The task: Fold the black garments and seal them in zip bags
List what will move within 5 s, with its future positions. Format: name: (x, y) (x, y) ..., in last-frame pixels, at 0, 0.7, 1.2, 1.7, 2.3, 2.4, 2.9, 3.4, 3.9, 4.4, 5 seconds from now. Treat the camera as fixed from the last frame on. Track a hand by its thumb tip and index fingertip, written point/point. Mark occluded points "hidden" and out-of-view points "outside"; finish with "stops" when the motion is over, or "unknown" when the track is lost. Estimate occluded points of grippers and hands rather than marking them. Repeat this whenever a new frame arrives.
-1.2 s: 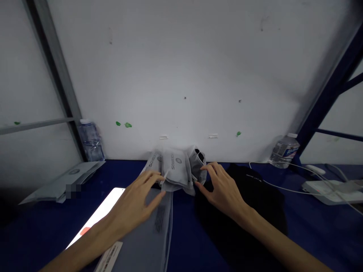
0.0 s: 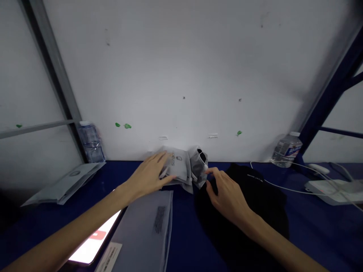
black garment: (244, 219) (241, 217) (232, 230) (219, 225) (205, 233) (206, 234) (201, 225) (203, 231) (198, 190) (180, 223) (181, 209)
left hand: (174, 177)/(171, 154) (155, 194)/(161, 197) (155, 197)/(155, 201) (153, 196)/(152, 202) (155, 196)/(154, 202) (156, 198)/(155, 203) (156, 185)/(154, 189) (155, 201)/(155, 196) (148, 180)/(146, 172) (157, 201)/(158, 197) (142, 187)/(143, 194)
right hand: (209, 181)/(205, 175) (206, 209)/(209, 210) (201, 191)/(207, 200) (209, 176)/(210, 184) (198, 242)/(192, 221) (198, 232)/(194, 223) (198, 202)/(196, 199) (213, 217)/(206, 209) (244, 167)/(245, 167) (218, 199)/(205, 196) (232, 192)/(225, 191)

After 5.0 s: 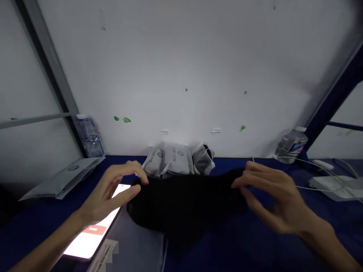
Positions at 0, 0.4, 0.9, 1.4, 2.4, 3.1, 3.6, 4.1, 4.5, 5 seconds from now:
black garment: (186, 206) (183, 216) (186, 218) (186, 220) (182, 210) (182, 209) (182, 205) (186, 199) (193, 197) (184, 206)
left hand: (142, 181)/(144, 189) (157, 192)/(152, 198) (153, 207)/(151, 201) (142, 210)/(156, 213) (153, 177)/(148, 182) (153, 176)/(148, 177) (151, 174)/(143, 178) (145, 169)/(143, 171) (145, 161)/(142, 163) (152, 153)/(150, 153)
right hand: (240, 187)/(233, 186) (213, 198)/(207, 193) (217, 200)/(211, 194) (221, 192)/(218, 193) (225, 177)/(219, 177) (227, 171)/(222, 170) (230, 167)/(227, 166) (243, 156)/(242, 156) (254, 146)/(254, 149) (234, 153)/(232, 152)

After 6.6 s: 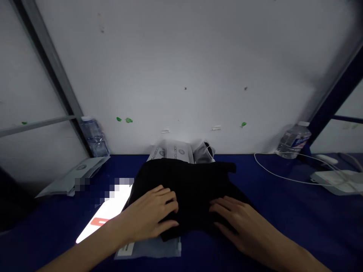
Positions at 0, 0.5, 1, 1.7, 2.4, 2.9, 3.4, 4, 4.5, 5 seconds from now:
black garment: (190, 196) (192, 195) (190, 195) (187, 199) (194, 204) (185, 198) (207, 210) (196, 207) (189, 197) (198, 214)
left hand: (176, 226)/(177, 216) (181, 232)/(182, 220) (172, 219)/(171, 224) (170, 243)/(170, 244) (160, 185)/(159, 185) (152, 157)/(149, 160) (148, 142)/(141, 157) (136, 194)/(151, 186) (137, 169)/(140, 171) (133, 155)/(130, 163)
right hand: (219, 220)/(209, 215) (221, 225)/(215, 212) (219, 206)/(224, 208) (199, 225)/(186, 204) (230, 174)/(226, 175) (238, 169)/(232, 160) (255, 142)/(249, 145) (236, 232)/(229, 217) (246, 193)/(243, 196) (258, 142)/(251, 140)

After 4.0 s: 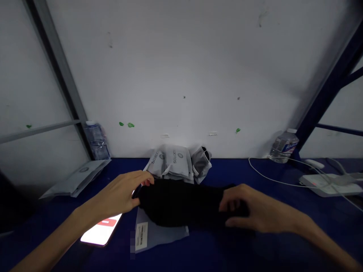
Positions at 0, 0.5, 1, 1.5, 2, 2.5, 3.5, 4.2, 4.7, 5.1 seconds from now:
black garment: (194, 206) (188, 197) (196, 209) (195, 204) (193, 200) (192, 202) (191, 203) (191, 204) (190, 205) (187, 209)
left hand: (140, 194)/(154, 187) (141, 171)/(143, 173) (140, 158)/(136, 166) (144, 191)/(154, 184) (145, 185)/(154, 182) (142, 182)/(153, 177) (140, 184)/(143, 187) unknown
right hand: (229, 226)/(223, 214) (238, 193)/(236, 195) (247, 148)/(242, 146) (230, 206)/(226, 206) (183, 204)/(181, 203) (180, 225)/(173, 210) (185, 216)/(182, 210) (186, 217)/(180, 212) (189, 215)/(179, 212) (188, 222)/(180, 213)

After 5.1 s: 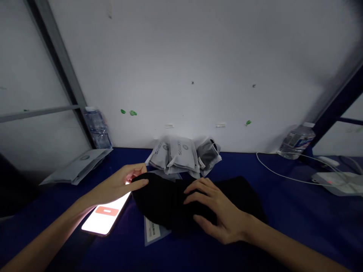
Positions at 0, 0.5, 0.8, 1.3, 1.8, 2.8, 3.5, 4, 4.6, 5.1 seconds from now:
black garment: (196, 202) (196, 205) (197, 198) (195, 199) (194, 199) (192, 197) (197, 201) (210, 204) (206, 204) (201, 206)
left hand: (150, 179)/(137, 183) (148, 188)/(151, 175) (148, 175)/(149, 165) (146, 175)/(146, 172) (145, 182)/(132, 188) (147, 169)/(146, 179) (153, 161)/(151, 171) (179, 193)/(186, 196) (168, 194)/(166, 190) (155, 224)/(168, 172)
right hand: (196, 216)/(187, 207) (187, 224)/(180, 195) (189, 212)/(184, 188) (190, 207)/(187, 202) (192, 217)/(191, 206) (199, 193)/(189, 186) (223, 164)/(214, 164) (207, 187)/(203, 182) (212, 194)/(200, 194) (204, 188)/(201, 187)

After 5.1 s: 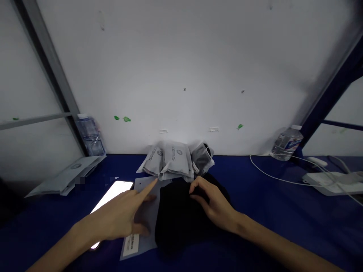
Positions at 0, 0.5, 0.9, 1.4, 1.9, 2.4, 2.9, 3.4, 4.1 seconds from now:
black garment: (193, 213) (191, 211) (194, 204) (197, 195) (188, 210) (183, 201) (182, 208) stops
empty frosted zip bag with barcode label: (146, 217) (146, 217) (152, 214) (155, 225) (154, 240) stops
left hand: (146, 234)/(160, 179) (150, 212)/(159, 186) (152, 223)/(157, 195) (141, 242)/(154, 211) (160, 228)/(161, 206) (151, 205)/(156, 206) (173, 207)/(180, 184) (170, 224)/(177, 188) (165, 205)/(171, 196)
right hand: (195, 194)/(193, 193) (193, 190)/(194, 188) (202, 180)/(203, 180) (210, 171)/(211, 171) (195, 200)/(188, 187) (196, 192)/(187, 183) (189, 208)/(185, 200) (196, 209)/(197, 202) (208, 195)/(210, 191)

